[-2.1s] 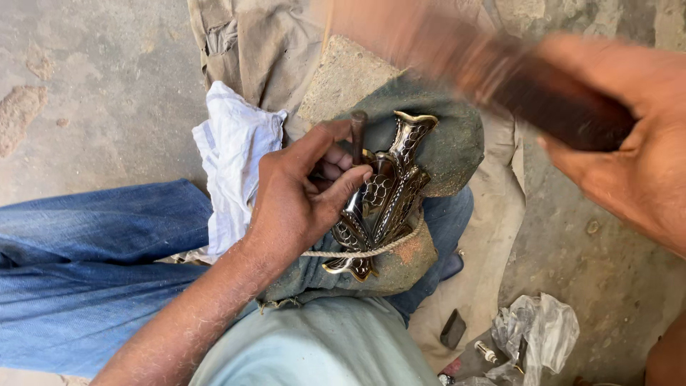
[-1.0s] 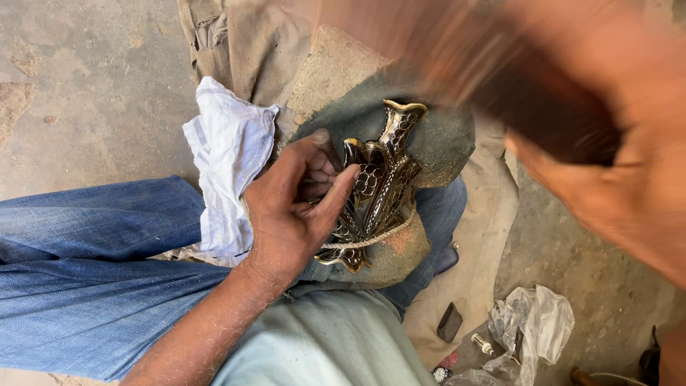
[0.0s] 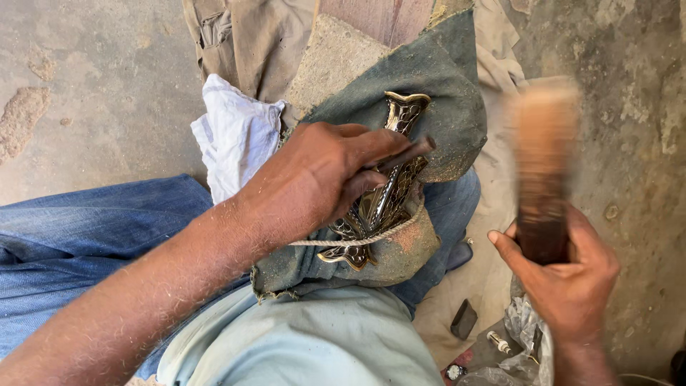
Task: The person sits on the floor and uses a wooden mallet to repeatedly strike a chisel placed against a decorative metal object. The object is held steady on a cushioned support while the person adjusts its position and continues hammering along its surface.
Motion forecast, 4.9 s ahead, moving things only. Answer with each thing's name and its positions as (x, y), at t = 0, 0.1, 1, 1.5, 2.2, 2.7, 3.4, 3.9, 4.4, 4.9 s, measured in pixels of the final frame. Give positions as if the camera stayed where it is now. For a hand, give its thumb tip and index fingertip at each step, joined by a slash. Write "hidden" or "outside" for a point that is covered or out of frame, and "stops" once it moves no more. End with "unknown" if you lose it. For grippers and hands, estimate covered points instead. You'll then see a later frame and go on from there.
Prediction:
wooden mallet stick: (543, 177) (492, 214) (571, 200) (536, 65) (525, 29) (486, 15) (543, 201) (520, 262) (486, 234) (604, 98)
small metal chisel: (403, 157) (412, 171) (374, 126) (376, 129) (336, 137) (320, 155) (418, 172) (426, 197) (421, 176) (330, 147)
left hand: (389, 182)/(423, 137) (388, 193)/(426, 158) (370, 166)/(374, 114) (368, 166)/(371, 117) (352, 166)/(334, 132) (347, 169)/(318, 168) (404, 179)/(446, 160) (402, 193)/(442, 189) (404, 183)/(442, 160) (357, 164)/(327, 151)
right hand: (502, 230)/(526, 216) (485, 250)/(511, 222) (476, 229)/(517, 188) (514, 151)/(516, 80) (488, 96)/(476, 31) (514, 71)/(470, 52) (461, 265)/(487, 229) (445, 292)/(465, 279) (460, 284)/(476, 266) (542, 197)/(568, 137)

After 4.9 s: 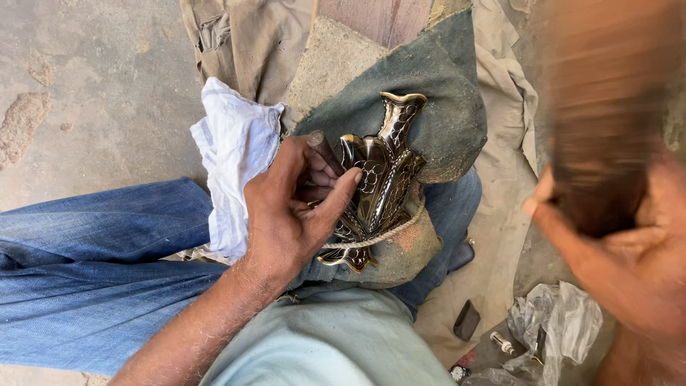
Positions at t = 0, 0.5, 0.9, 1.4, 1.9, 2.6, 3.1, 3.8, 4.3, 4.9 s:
wooden mallet stick: (606, 107) (391, 100) (514, 57) (508, 157) (514, 253) (556, 257) (502, 287) (561, 240) (600, 249) (446, 133)
small metal chisel: (329, 157) (331, 164) (363, 149) (403, 167) (429, 208) (431, 194) (426, 219) (425, 182) (353, 155) (357, 160)
left hand: (356, 173)/(326, 161) (357, 180)/(329, 161) (369, 185)/(358, 141) (389, 193)/(408, 152) (395, 198)/(456, 196) (408, 188)/(458, 177) (408, 198)/(439, 211) (395, 195)/(436, 169) (369, 184)/(348, 158) (369, 184)/(354, 145)
right hand: (544, 206)/(569, 147) (523, 139)/(487, 49) (549, 159)/(513, 108) (524, 218)/(534, 188) (480, 255)/(500, 250) (468, 275)/(504, 263) (428, 281)/(438, 285) (486, 240)/(497, 241) (557, 240)/(596, 206) (519, 165)/(523, 101)

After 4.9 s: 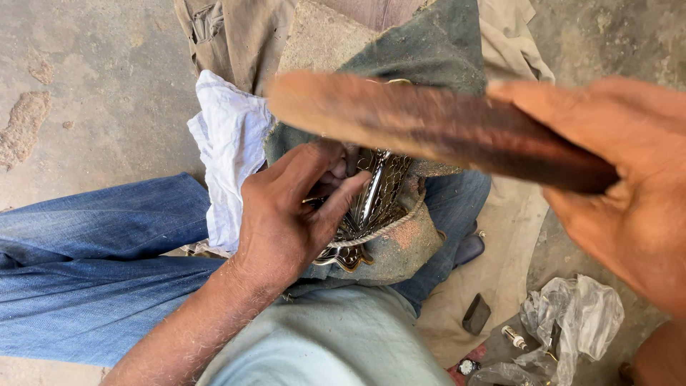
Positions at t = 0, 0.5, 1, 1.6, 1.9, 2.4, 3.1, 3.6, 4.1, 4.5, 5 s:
wooden mallet stick: (445, 127) (519, 129) (548, 245) (553, 251) (465, 252) (466, 236) (600, 223) (576, 190) (498, 273) (515, 236) (471, 245)
small metal chisel: (350, 159) (397, 166) (428, 206) (436, 206) (432, 214) (430, 199) (400, 151) (426, 180) (432, 226) (426, 175) (436, 201)
left hand: (364, 183)/(346, 143) (387, 197)/(401, 150) (399, 205)/(445, 199) (417, 199)/(457, 198) (404, 214)/(444, 212) (423, 194)/(438, 191) (390, 185)/(394, 147) (396, 188)/(439, 164) (403, 207)/(436, 211) (413, 192)/(447, 166) (423, 200)/(458, 201)
right hand: (528, 160)/(530, 89) (511, 207)/(546, 145) (474, 271)/(509, 256) (456, 282)/(488, 256) (418, 279)/(436, 275) (440, 270)/(452, 265) (518, 220)/(538, 212) (486, 241)/(504, 233) (433, 283)/(444, 276) (466, 271)/(489, 245) (423, 280)/(443, 270)

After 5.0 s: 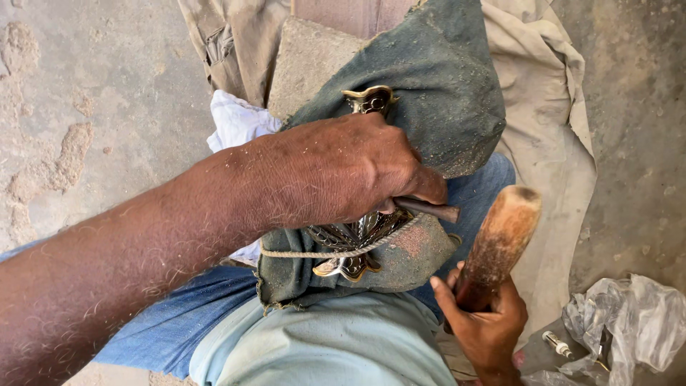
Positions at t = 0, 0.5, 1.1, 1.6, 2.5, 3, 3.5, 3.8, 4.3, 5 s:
wooden mallet stick: (495, 247) (596, 228) (476, 121) (632, 51) (626, 127) (519, 172) (619, 206) (662, 86) (450, 59) (338, 119)
small metal chisel: (427, 208) (392, 155) (355, 156) (326, 139) (403, 136) (417, 147) (413, 153) (388, 133) (329, 151) (325, 174)
left hand: (412, 207)/(453, 207) (383, 182)/(405, 136) (361, 185)/(348, 141) (351, 170)/(330, 123) (390, 174)/(408, 118) (396, 176)/(435, 123) (391, 168)/(427, 137) (381, 168)/(387, 120) (356, 164)/(330, 159) (353, 172)/(329, 179)
right hand: (443, 285)/(464, 274) (526, 239)/(552, 219) (539, 164)/(525, 101) (558, 132)/(565, 116) (528, 214)/(561, 192) (527, 215)/(563, 170) (520, 216)/(562, 189) (557, 156)/(569, 137) (526, 126)/(528, 38) (527, 175)/(507, 83)

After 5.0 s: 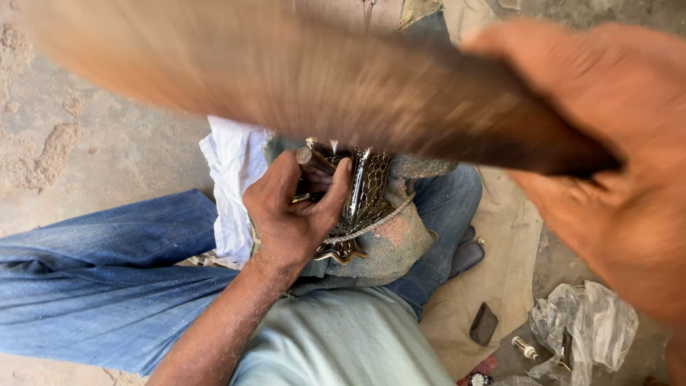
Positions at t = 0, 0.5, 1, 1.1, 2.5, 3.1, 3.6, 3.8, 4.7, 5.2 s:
wooden mallet stick: (343, 91) (562, 244) (559, 183) (560, 171) (513, 305) (518, 315) (518, 323) (525, 327) (497, 338) (477, 326)
small metal chisel: (318, 163) (169, 203) (295, 161) (304, 160) (417, 226) (405, 234) (401, 238) (397, 237) (298, 122) (335, 121)
left hand: (344, 163)/(322, 167) (182, 210)/(164, 191) (313, 197)/(308, 171) (323, 194)/(319, 164) (404, 212)/(420, 221) (390, 217)/(396, 220) (382, 216)/(388, 224) (386, 214)/(397, 229) (300, 151)/(303, 110) (336, 154)/(336, 117)
right hand: (489, 144)/(473, 62) (451, 224)/(498, 211) (432, 196)/(449, 193) (429, 195)/(445, 191) (429, 284)/(435, 297) (442, 280)/(451, 284) (444, 277)/(466, 278) (448, 273)/(467, 267) (431, 294)/(452, 290) (411, 296)/(431, 287)

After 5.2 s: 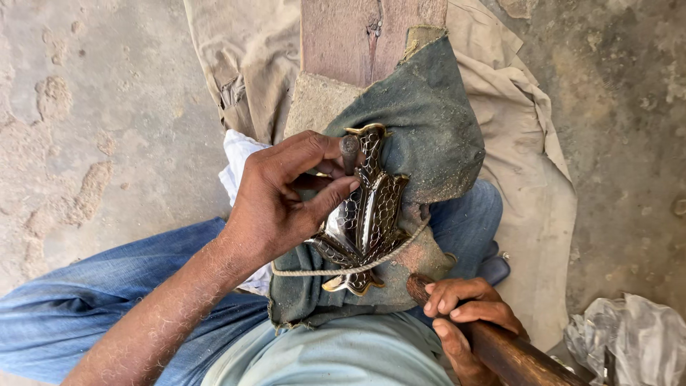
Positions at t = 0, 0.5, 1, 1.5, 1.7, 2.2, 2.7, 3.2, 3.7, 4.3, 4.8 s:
wooden mallet stick: (509, 354) (532, 334) (505, 206) (440, 184) (494, 154) (566, 184) (502, 136) (518, 143) (538, 158) (502, 144) (563, 197)
small metal chisel: (349, 157) (371, 175) (362, 178) (350, 192) (312, 156) (392, 167) (398, 169) (398, 174) (396, 178) (386, 179) (192, 185)
left hand: (352, 188)/(350, 153) (366, 206)/(370, 168) (361, 209)/(362, 170) (352, 209)/(348, 173) (337, 187)/(324, 160) (385, 199)/(390, 155) (383, 201)/(395, 160) (389, 203)/(396, 162) (386, 207)/(394, 167) (382, 207)/(387, 167) (212, 208)/(197, 189)
right hand: (438, 322)/(458, 313) (455, 308)/(467, 297) (472, 236)/(474, 212) (515, 214)/(526, 159) (495, 208)/(519, 166) (492, 222)/(516, 182) (501, 201)/(525, 156) (496, 201)/(504, 156) (502, 212)/(511, 177) (507, 207)/(523, 170) (490, 216)/(528, 184)

